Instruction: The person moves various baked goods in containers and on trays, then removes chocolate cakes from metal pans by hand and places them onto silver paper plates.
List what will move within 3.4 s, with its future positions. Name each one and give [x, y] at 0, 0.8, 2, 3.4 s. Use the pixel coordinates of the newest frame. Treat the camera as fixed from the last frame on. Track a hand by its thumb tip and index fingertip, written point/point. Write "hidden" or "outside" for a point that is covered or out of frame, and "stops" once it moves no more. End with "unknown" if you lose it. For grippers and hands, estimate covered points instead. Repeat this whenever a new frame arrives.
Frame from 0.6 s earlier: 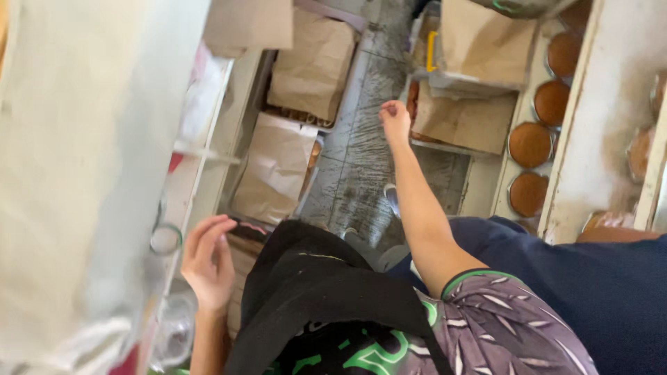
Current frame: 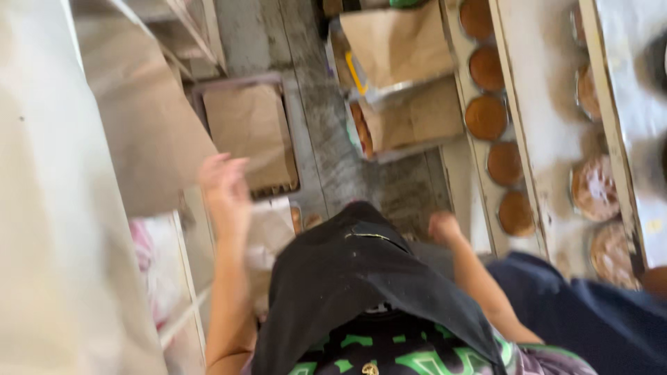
left hand: [233, 179]/[242, 163] outside outside outside
right hand: [425, 220]/[425, 226] outside outside outside

